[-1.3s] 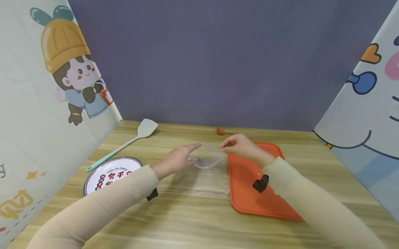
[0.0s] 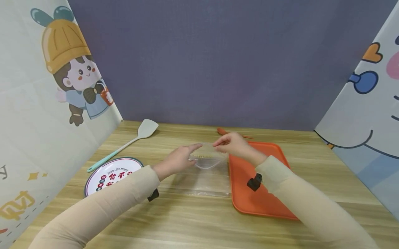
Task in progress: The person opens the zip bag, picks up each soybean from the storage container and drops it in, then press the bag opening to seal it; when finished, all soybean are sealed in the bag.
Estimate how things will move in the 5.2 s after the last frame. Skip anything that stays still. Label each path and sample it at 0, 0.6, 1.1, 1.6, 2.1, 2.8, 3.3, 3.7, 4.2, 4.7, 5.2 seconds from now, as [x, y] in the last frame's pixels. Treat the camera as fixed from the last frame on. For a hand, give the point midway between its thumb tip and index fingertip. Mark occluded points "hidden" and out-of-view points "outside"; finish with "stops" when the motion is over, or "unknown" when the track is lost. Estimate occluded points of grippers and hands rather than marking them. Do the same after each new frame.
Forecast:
soybean: [259, 174] [259, 174] [259, 174] [259, 173] [252, 159] [214, 147] hidden hidden hidden hidden hidden
right hand: [216, 148] [248, 156] [261, 176] [261, 174] [253, 160] [216, 148] [219, 147] [243, 150] [268, 161] [276, 174] [275, 175]

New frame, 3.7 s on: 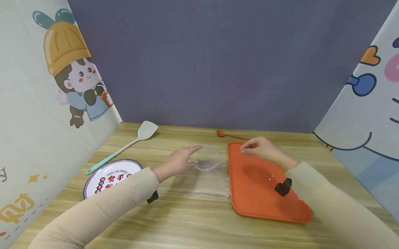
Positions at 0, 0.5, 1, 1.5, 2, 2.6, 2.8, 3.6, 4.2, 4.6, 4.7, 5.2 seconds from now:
soybean: [273, 176] [273, 176] [273, 176] [272, 175] [262, 157] [230, 147] [221, 148] hidden hidden hidden hidden hidden
right hand: [243, 152] [268, 163] [276, 176] [275, 176] [263, 158] [233, 148] [223, 149] [229, 149] [262, 162] [271, 179] stops

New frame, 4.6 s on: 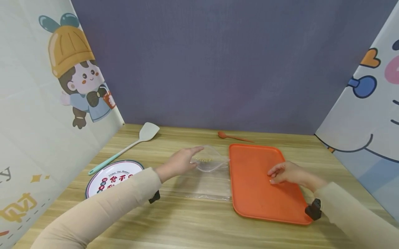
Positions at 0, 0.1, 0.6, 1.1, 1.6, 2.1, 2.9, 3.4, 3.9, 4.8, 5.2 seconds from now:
soybean: [271, 181] [271, 181] [270, 180] [259, 167] [227, 146] [212, 145] hidden hidden hidden hidden hidden
left hand: [202, 156] [202, 157] [202, 157] [203, 157] [203, 155] [204, 154] [202, 153] [199, 146] [189, 145] [185, 145] [206, 142]
right hand: [272, 180] [272, 181] [272, 183] [261, 169] [228, 148] [214, 147] [228, 156] [231, 154] [230, 148] [227, 146] [227, 146]

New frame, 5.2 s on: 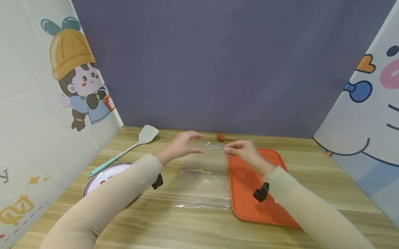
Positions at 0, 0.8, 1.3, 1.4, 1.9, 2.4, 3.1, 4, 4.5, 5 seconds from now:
clear plastic zip bag: [203, 176] [203, 176] [203, 177] [203, 177] [204, 177] [204, 177] [203, 176] [196, 175] stops
left hand: [205, 144] [225, 150] [218, 149] [216, 149] [201, 147] [188, 147] [183, 145] [181, 148] [180, 152] [180, 147]
right hand: [226, 148] [225, 150] [224, 150] [224, 150] [226, 149] [228, 150] [225, 150] [219, 148] [218, 152] [224, 146]

